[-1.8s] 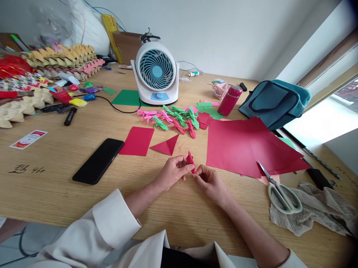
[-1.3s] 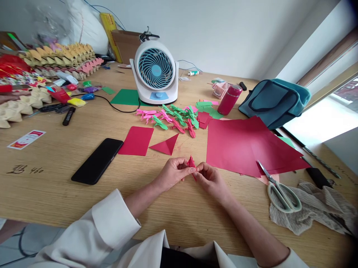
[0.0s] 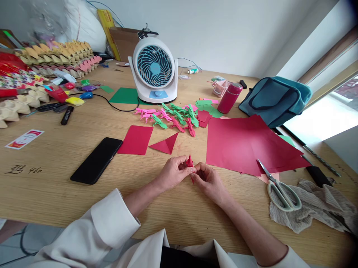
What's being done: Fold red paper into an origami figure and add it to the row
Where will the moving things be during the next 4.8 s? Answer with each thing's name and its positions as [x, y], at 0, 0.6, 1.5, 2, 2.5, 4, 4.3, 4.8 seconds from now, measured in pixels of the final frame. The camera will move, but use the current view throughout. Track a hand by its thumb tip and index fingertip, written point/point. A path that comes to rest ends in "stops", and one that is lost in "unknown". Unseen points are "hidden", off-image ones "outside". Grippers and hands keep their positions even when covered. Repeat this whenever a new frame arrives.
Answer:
small red origami figure: [190, 165] [190, 163] [191, 166] [191, 162] [192, 162] [189, 158] [189, 158] [184, 156]
left hand: [196, 168]/[192, 170] [197, 168]/[190, 170] [193, 160]/[193, 166] [194, 161]/[188, 165] [194, 166]/[190, 169] [192, 161]/[186, 164] [191, 160]/[185, 164] [188, 158]/[182, 161]
right hand: [191, 174]/[194, 177] [188, 175]/[192, 175] [190, 171]/[195, 177] [193, 168]/[195, 175] [192, 170]/[195, 176] [189, 172]/[193, 178] [190, 175]/[194, 179] [274, 189]/[276, 185]

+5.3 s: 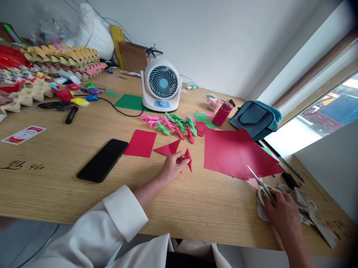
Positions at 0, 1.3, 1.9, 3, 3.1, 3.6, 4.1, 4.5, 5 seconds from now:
small red origami figure: [188, 159] [176, 148] [176, 150] stops
white-handled scissors: [262, 185] [195, 178] stops
left hand: [191, 160]/[185, 163] [178, 148]/[177, 150] [178, 149]/[178, 152] [178, 149]/[178, 152] [178, 150]/[178, 152] [180, 150]/[179, 153] stops
right hand: [266, 194]/[267, 191] [193, 185]/[193, 193] stops

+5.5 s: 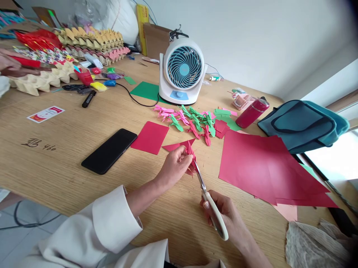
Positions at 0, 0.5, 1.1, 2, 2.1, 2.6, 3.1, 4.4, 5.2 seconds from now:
white-handled scissors: [208, 198] [208, 198] [208, 197] [207, 198] [208, 198] [208, 198] [208, 198] [208, 197] [247, 211]
left hand: [195, 156]/[192, 158] [195, 157]/[192, 160] [197, 158]/[191, 160] [196, 158]/[190, 161] [197, 158]/[190, 161] [197, 158]/[191, 161] [197, 157]/[191, 161] [196, 157]/[192, 160] [190, 151]/[186, 154]
right hand: [201, 202]/[202, 209] [201, 201]/[205, 211] [201, 202]/[205, 211] [199, 200]/[205, 211] [200, 201]/[205, 211] [200, 201]/[206, 212] [200, 202]/[205, 212] [201, 201]/[208, 213] [244, 218]/[249, 223]

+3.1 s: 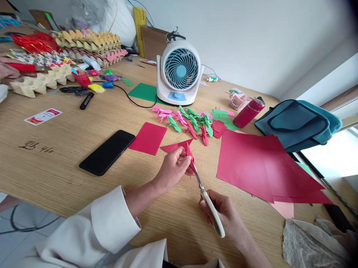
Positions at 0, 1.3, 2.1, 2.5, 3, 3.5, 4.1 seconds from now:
small red origami figure: [189, 155] [189, 155] [186, 150] [190, 156] [188, 155] [194, 163] [201, 171]
white-handled scissors: [205, 197] [206, 196] [244, 209] [310, 235] [311, 246] stops
left hand: [194, 157]/[188, 161] [193, 157]/[189, 159] [188, 151]/[184, 154] [193, 157]/[188, 157] [190, 154]/[187, 155] [197, 162]/[192, 164] [202, 174]/[199, 174]
right hand: [198, 201]/[203, 211] [198, 200]/[206, 212] [241, 216]/[246, 221] [311, 248]/[317, 259] [196, 213]/[194, 187] [206, 170]/[201, 169] [200, 176]/[201, 183]

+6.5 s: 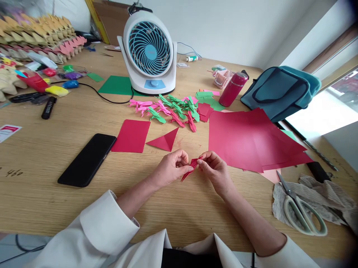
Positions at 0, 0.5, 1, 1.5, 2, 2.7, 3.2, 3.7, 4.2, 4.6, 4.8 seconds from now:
small red origami figure: [191, 166] [194, 164] [194, 173] [195, 173] [193, 173] [194, 172] [193, 172] [193, 173] [194, 173] stops
left hand: [195, 169]/[187, 165] [191, 167]/[190, 169] [191, 173]/[193, 176] [186, 181]/[194, 176] [185, 183]/[194, 176] [186, 182]/[193, 178] [187, 181]/[192, 178] [186, 182]/[193, 177] [187, 181]/[192, 176] [187, 181]/[193, 177] [188, 182]/[196, 175]
right hand: [197, 160]/[201, 161] [201, 159]/[202, 164] [204, 174]/[201, 177] [201, 174]/[204, 176] [197, 172]/[204, 175] [202, 173]/[204, 177] [198, 172]/[201, 177] [198, 175]/[196, 178] [197, 176]/[197, 182] [198, 187]/[194, 182] [198, 187]/[194, 182]

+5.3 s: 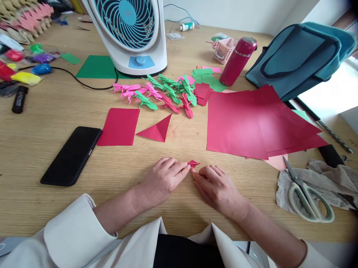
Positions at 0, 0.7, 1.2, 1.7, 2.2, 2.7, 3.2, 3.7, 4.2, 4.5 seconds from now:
small red origami figure: [192, 164] [192, 164] [192, 164] [193, 164] [193, 166] [192, 165] [192, 165] [194, 173] stops
left hand: [182, 175]/[191, 167] [180, 175]/[190, 167] [182, 175]/[190, 167] [181, 176]/[192, 167] [181, 176]/[192, 167] [181, 176]/[192, 167] [180, 174]/[193, 166] [190, 173]/[190, 176] [189, 182]/[192, 180] [189, 166]/[196, 164]
right hand: [198, 180]/[191, 177] [197, 183]/[190, 179] [198, 184]/[192, 179] [199, 184]/[193, 178] [203, 182]/[199, 180] [203, 183]/[195, 177] [206, 181]/[203, 183] [203, 178]/[195, 176] [204, 183]/[194, 175] [203, 184]/[195, 176]

